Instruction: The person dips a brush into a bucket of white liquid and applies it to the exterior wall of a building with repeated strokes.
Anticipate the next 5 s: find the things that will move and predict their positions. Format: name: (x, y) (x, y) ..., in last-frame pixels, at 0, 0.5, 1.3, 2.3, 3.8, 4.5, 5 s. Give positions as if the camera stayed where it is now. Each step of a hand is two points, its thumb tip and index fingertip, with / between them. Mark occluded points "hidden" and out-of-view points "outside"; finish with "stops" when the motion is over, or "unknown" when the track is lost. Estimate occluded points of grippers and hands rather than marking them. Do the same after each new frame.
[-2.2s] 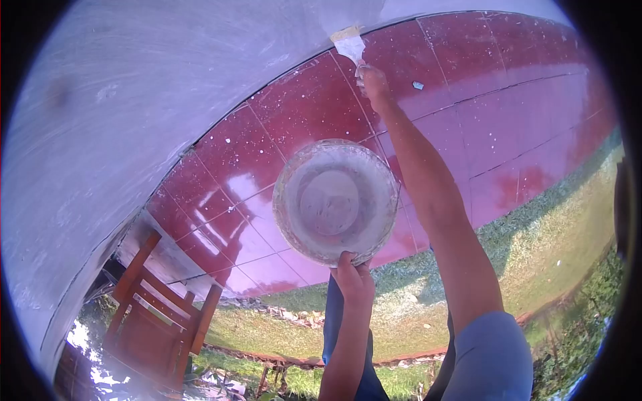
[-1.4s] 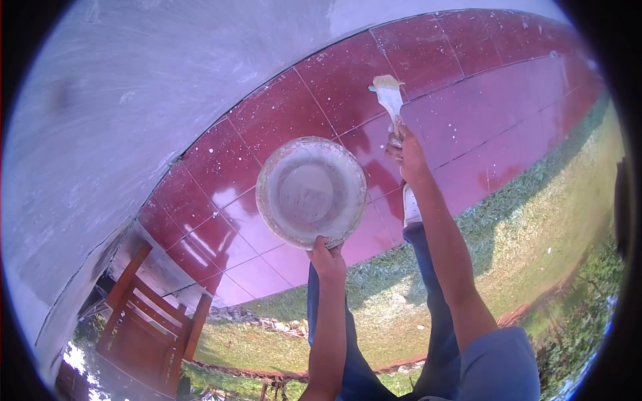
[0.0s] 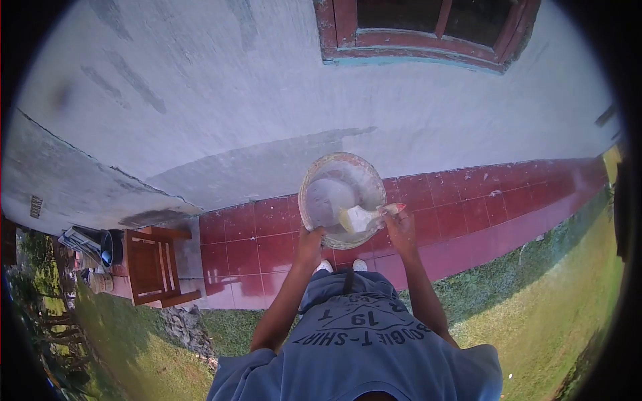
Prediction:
paint-stained plastic bucket: (341, 200) (318, 200) (301, 207) (317, 216) (297, 199) (295, 199) (289, 199)
wide paintbrush: (365, 217) (346, 217) (320, 205) (331, 231) (374, 142) (412, 147) (386, 139)
left hand: (324, 231)/(322, 213) (307, 234)/(295, 212) (295, 242)/(282, 216) (303, 244)/(295, 221) (284, 205)/(283, 204) (285, 206)/(283, 206) (280, 207)/(279, 209)
right hand: (380, 211)/(379, 209) (349, 218)/(351, 214) (322, 201)/(324, 202) (335, 225)/(336, 223) (367, 151)/(372, 146) (410, 145)/(413, 143) (386, 148)/(388, 142)

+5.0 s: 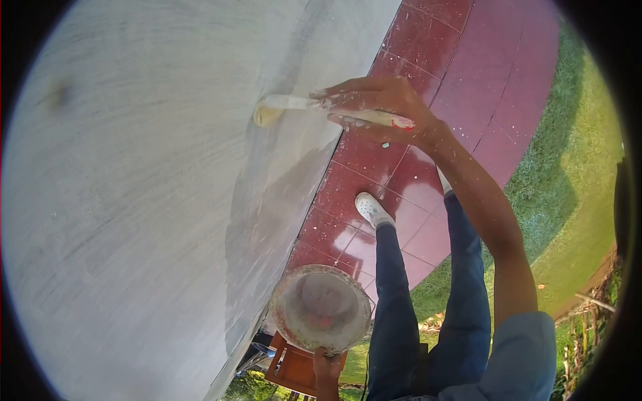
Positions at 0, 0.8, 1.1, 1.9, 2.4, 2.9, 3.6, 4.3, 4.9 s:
wide paintbrush: (311, 106) (283, 190) (354, 13) (268, 216) (340, 26) (359, 114) (362, 57) (360, 25) (369, 9)
left hand: (327, 349)/(328, 335) (328, 352)/(325, 335) (330, 352)/(328, 335) (333, 354)/(331, 338) (334, 355)/(332, 337) (334, 354)/(332, 337) (333, 352)/(331, 335) (335, 354)/(334, 335) (338, 356)/(334, 336)
right hand: (345, 125)/(328, 106) (315, 202)/(297, 198) (382, 23)/(374, 8) (301, 225)/(285, 225) (335, 43)/(337, 33) (365, 121)/(360, 114) (374, 61)/(370, 57) (376, 32)/(367, 27) outside

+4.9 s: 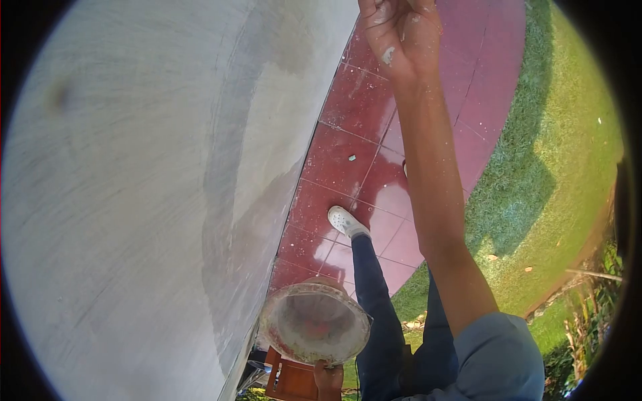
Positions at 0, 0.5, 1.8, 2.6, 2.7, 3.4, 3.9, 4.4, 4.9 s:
wide paintbrush: (323, 36) (329, 21) (353, 43) (347, 81) (333, 54) (335, 77) (304, 83) (302, 71) (317, 114)
right hand: outside (334, 18)/(333, 15) (354, 37)/(355, 37) (350, 76)/(353, 74) (334, 51)/(337, 49) (342, 76)/(339, 74) (319, 88)/(314, 84) (331, 84)/(326, 76) (322, 117)/(321, 111)

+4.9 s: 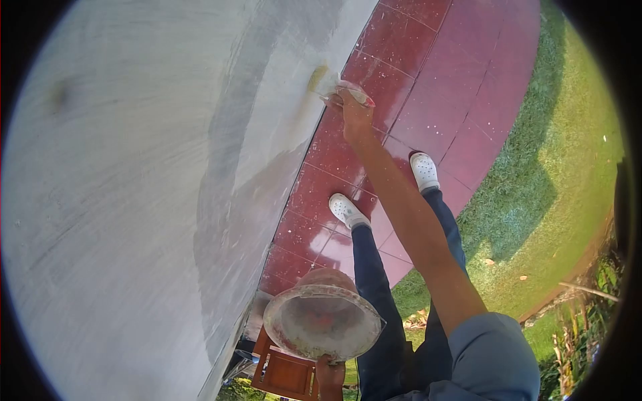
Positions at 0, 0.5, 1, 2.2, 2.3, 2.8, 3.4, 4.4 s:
paint-stained plastic bucket: (322, 318) (320, 314) (321, 315) (318, 316) (317, 315) (330, 284) (376, 221) (368, 203)
wide paintbrush: (334, 87) (323, 84) (356, 42) (333, 60) (363, 59) (361, 102) (390, 209) (385, 200)
left hand: (332, 358)/(327, 342) (329, 354)/(324, 339) (331, 355)/(326, 338) (329, 355)/(324, 338) (329, 354)/(324, 338) (334, 331)/(327, 313) (370, 273)/(359, 255) (363, 254)/(349, 235)
right hand: (339, 91)/(338, 84) (334, 87)/(332, 83) (380, 43)/(372, 31) (342, 55)/(340, 50) (371, 52)/(361, 42) (376, 105)/(369, 99) (401, 224)/(397, 212) (404, 199)/(400, 194)

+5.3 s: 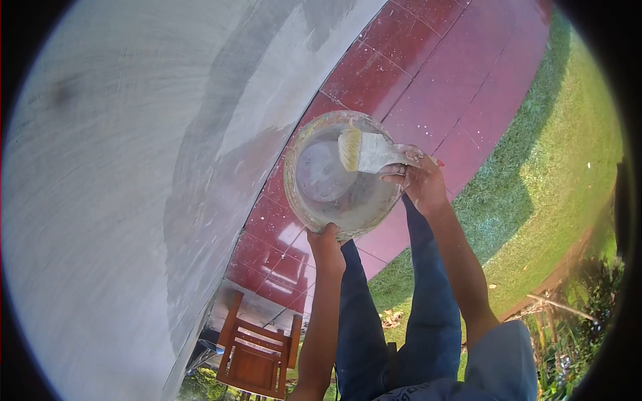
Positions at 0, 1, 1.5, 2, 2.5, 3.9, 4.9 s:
paint-stained plastic bucket: (343, 175) (299, 230) (301, 234) (298, 236) (301, 240) (298, 245) (296, 246)
wide paintbrush: (379, 154) (330, 97) (324, 54) (325, 66) (312, 101) (286, 98) (326, 147)
left hand: (337, 227)/(322, 210) (301, 278)/(294, 265) (302, 280)/(296, 271) (301, 281)/(296, 269) (299, 279)/(298, 269) (303, 290)/(299, 278) (308, 293)/(299, 279)
right hand: (412, 153)/(394, 148) (340, 96)/(335, 94) (352, 65)/(344, 56) (327, 69)/(328, 61) (327, 105)/(327, 100) (308, 112)/(302, 107) (336, 146)/(330, 143)

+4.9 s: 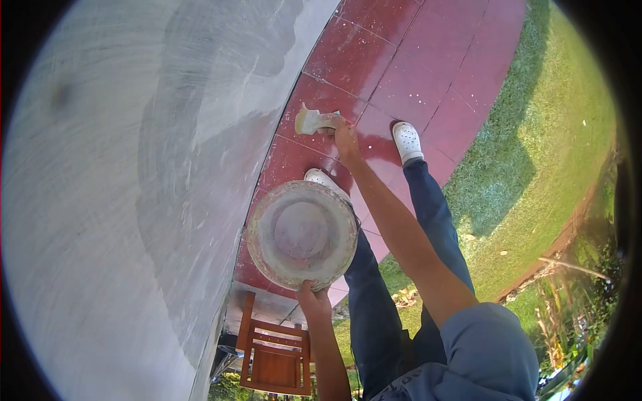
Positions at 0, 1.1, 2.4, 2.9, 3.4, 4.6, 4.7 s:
paint-stained plastic bucket: (302, 236) (303, 243) (306, 249) (304, 250) (306, 250) (310, 262) (313, 274)
wide paintbrush: (319, 121) (317, 91) (221, 128) (258, 104) (288, 108) (229, 146) (196, 185)
left hand: (322, 286)/(310, 272) (316, 285)/(312, 277) (320, 292)/(315, 284) (321, 294)/(312, 282) (320, 296)/(314, 282) (334, 301)/(320, 284) (325, 299)/(316, 285)
right hand: (330, 119)/(323, 117) (325, 99)/(327, 98) (249, 141)/(255, 147) (269, 123)/(284, 136) (291, 113)/(297, 123) (246, 171)/(263, 183) (237, 197)/(252, 204)

